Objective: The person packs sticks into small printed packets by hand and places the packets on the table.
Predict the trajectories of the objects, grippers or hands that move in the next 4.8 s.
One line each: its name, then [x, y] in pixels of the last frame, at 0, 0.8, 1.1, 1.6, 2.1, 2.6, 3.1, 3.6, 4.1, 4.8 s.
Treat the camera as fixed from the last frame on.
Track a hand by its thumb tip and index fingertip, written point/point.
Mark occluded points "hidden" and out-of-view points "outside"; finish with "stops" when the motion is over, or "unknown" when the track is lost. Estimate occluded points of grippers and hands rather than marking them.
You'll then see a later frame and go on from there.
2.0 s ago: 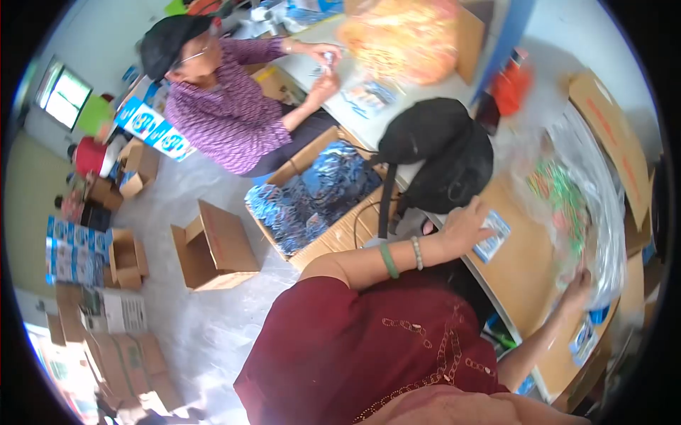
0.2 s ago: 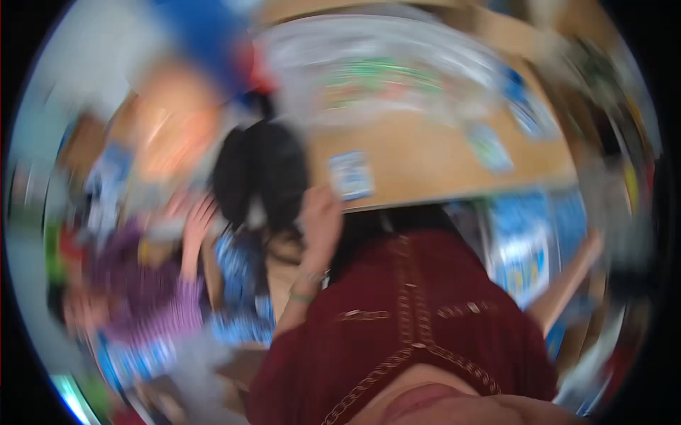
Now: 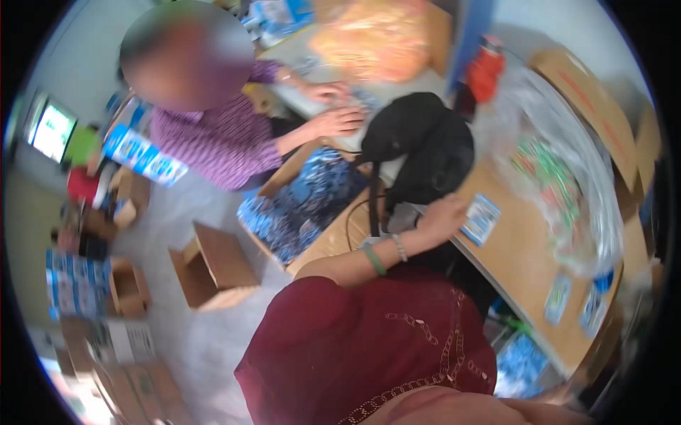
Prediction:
blue and white printed packet: [480, 219] [480, 219] [480, 219] [485, 221] [480, 199] [419, 122] [285, 113] [343, 116] [341, 117] [332, 122]
left hand: [465, 218]/[461, 213] [485, 221]/[475, 200] [478, 215]/[471, 206] [479, 208]/[472, 209] [473, 193]/[467, 199] [416, 118]/[419, 111] [279, 110]/[278, 104] [337, 108]/[348, 104] [338, 111]/[342, 103] [328, 113]/[331, 104]
right hand: [573, 372]/[573, 372] [579, 309]/[582, 305] [567, 298]/[567, 293] [553, 290]/[548, 292] [546, 289]/[544, 287] [530, 279]/[530, 275] stops

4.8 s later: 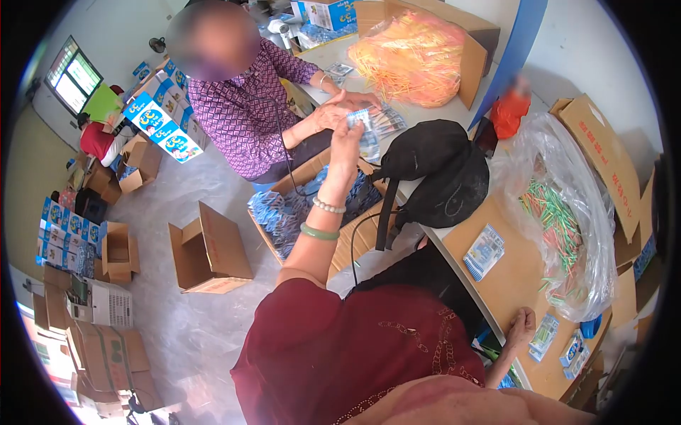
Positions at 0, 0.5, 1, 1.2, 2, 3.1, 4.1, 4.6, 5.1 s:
blue and white printed packet: [363, 133] [346, 141] [418, 190] [446, 210] [487, 255] [481, 231] [483, 231] [483, 232] [526, 292]
left hand: [361, 124]/[365, 116] [348, 128]/[351, 127] [415, 182]/[410, 188] [441, 213]/[434, 211] [476, 267]/[469, 260] [482, 221]/[486, 217] [485, 222]/[485, 225] [485, 223]/[486, 225] [531, 288]/[542, 276]
right hand: [522, 311]/[520, 311] [522, 311]/[519, 311] [522, 311]/[519, 313] [529, 318]/[536, 310] [547, 342]/[549, 340] [556, 266]/[557, 266] [567, 213]/[571, 209] [557, 242]/[554, 241] [516, 288]/[521, 279]

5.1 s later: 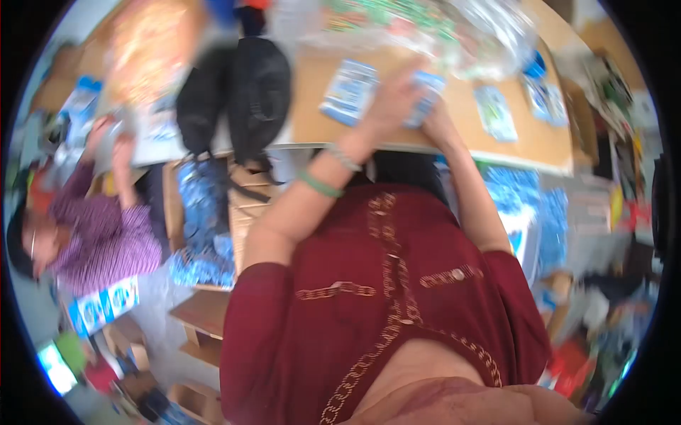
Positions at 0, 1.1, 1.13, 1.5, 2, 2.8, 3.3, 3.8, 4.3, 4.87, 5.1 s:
blue and white printed packet: [421, 98] [369, 110] [369, 111] [371, 114] [376, 124] [392, 130] [396, 135] [380, 130] [392, 138] [394, 135] [387, 128]
bunch of green and pink sticks: hidden [421, 97] [421, 96] [428, 103] [449, 117] [430, 111] [429, 111] [444, 109] [427, 111] [424, 122] [419, 115]
left hand: [421, 90]/[422, 67] [388, 107]/[392, 100] [387, 107]/[392, 101] [376, 105]/[374, 114] [391, 123]/[371, 133] [407, 131]/[397, 137] [405, 129]/[396, 136] [386, 134]/[379, 134] [398, 143]/[388, 143] [395, 140]/[390, 138] [393, 130]/[393, 124]
right hand: [410, 102]/[406, 89] [413, 100]/[411, 93] [412, 100]/[410, 94] [422, 103]/[419, 103] [470, 107]/[458, 102] [448, 116]/[441, 107] [452, 117]/[446, 108] [442, 100]/[439, 101] [435, 104]/[432, 98] [432, 117]/[426, 114] [410, 119]/[408, 114]

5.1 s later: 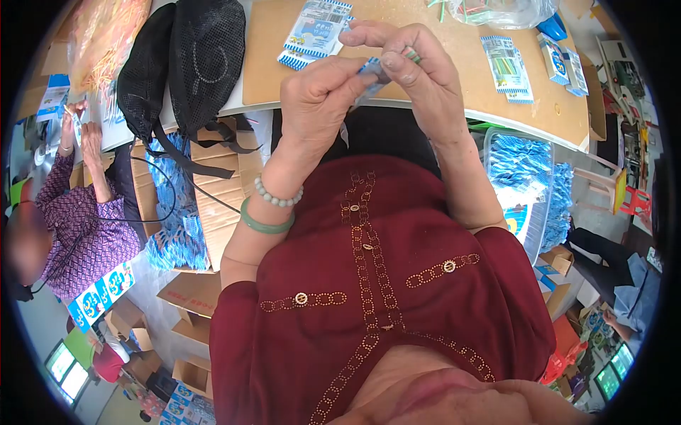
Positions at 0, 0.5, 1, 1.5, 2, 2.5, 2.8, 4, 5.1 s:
blue and white printed packet: [369, 79] [378, 49] [401, 72] [498, 64] [528, 77] stops
blue and white printed packet: [317, 29] [317, 29] [317, 29] [317, 29] [317, 29] [317, 29] [316, 30] [368, 12] [335, 20]
bunch of green and pink sticks: hidden hidden hidden hidden hidden hidden hidden [409, 20] [431, 27]
left hand: [370, 80]/[370, 70] [380, 53]/[386, 40] [416, 60]/[419, 48] [376, 51]/[378, 43] [317, 39]/[285, 28] [321, 39]/[291, 36] [312, 37]/[288, 38] [351, 13]/outside [341, 22]/[336, 1]
right hand: [393, 59]/[390, 54] [401, 64]/[393, 49] [418, 77]/[411, 61] [509, 69]/[524, 60] outside outside outside [388, 25]/[377, 21] [410, 28]/[412, 26]

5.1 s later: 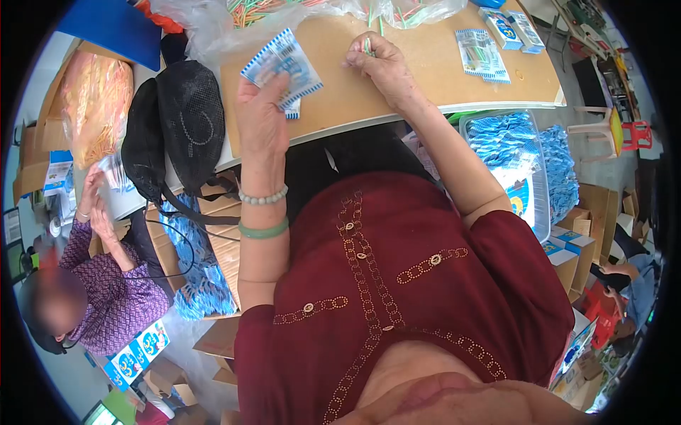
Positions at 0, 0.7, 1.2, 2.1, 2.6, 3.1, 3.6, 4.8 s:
blue and white printed packet: [282, 70] [309, 87] [321, 89] [335, 90] [335, 87] [342, 89] [351, 94] [357, 99]
bunch of green and pink sticks: [367, 46] [371, 58] hidden hidden hidden [390, 51] [371, 49] [369, 61]
left hand: [286, 71]/[277, 55] [303, 82]/[310, 73] [312, 78]/[316, 77] [324, 82]/[331, 86] [340, 94]/[333, 101] [335, 95]/[332, 93] [344, 99]/[342, 100] [347, 99]/[348, 97]
right hand: [349, 53]/[351, 51] [355, 63]/[352, 54] [359, 67]/[356, 61] [352, 75]/[347, 76] [347, 76]/[342, 78] [403, 11]/[392, 23] [399, 32]/[387, 28] [387, 40]/[382, 38]

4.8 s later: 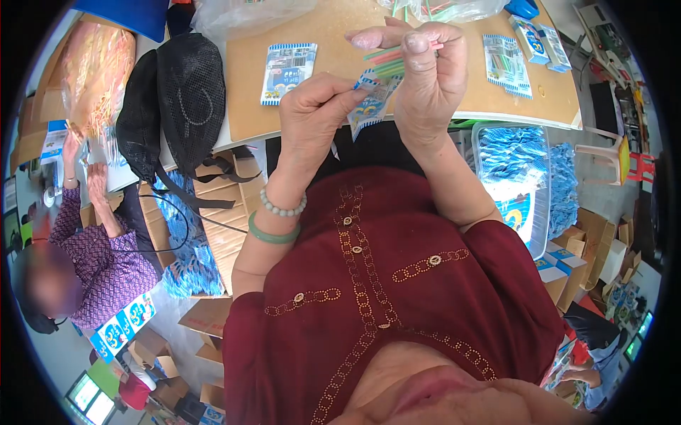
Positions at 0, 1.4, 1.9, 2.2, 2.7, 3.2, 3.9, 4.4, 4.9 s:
blue and white printed packet: [373, 97] [365, 94] [369, 92] [359, 99] [371, 55] [444, 48] [513, 73] stops
bunch of green and pink sticks: [396, 61] [389, 76] [391, 71] hidden hidden hidden hidden hidden hidden
left hand: [362, 95]/[364, 92] [350, 92]/[355, 84] [353, 91]/[356, 83] [355, 88]/[358, 80] [359, 66]/[361, 51] [376, 62]/[377, 44] [385, 102]/[388, 94] [395, 142]/[400, 134] [423, 146]/[428, 136]
right hand: [421, 40]/[414, 35] [415, 61]/[404, 62] [416, 50]/[406, 54] [375, 61]/[366, 59] [381, 72]/[374, 54] [445, 64]/[442, 61] [544, 215]/[557, 219] [520, 213]/[530, 210] [492, 183]/[515, 158]

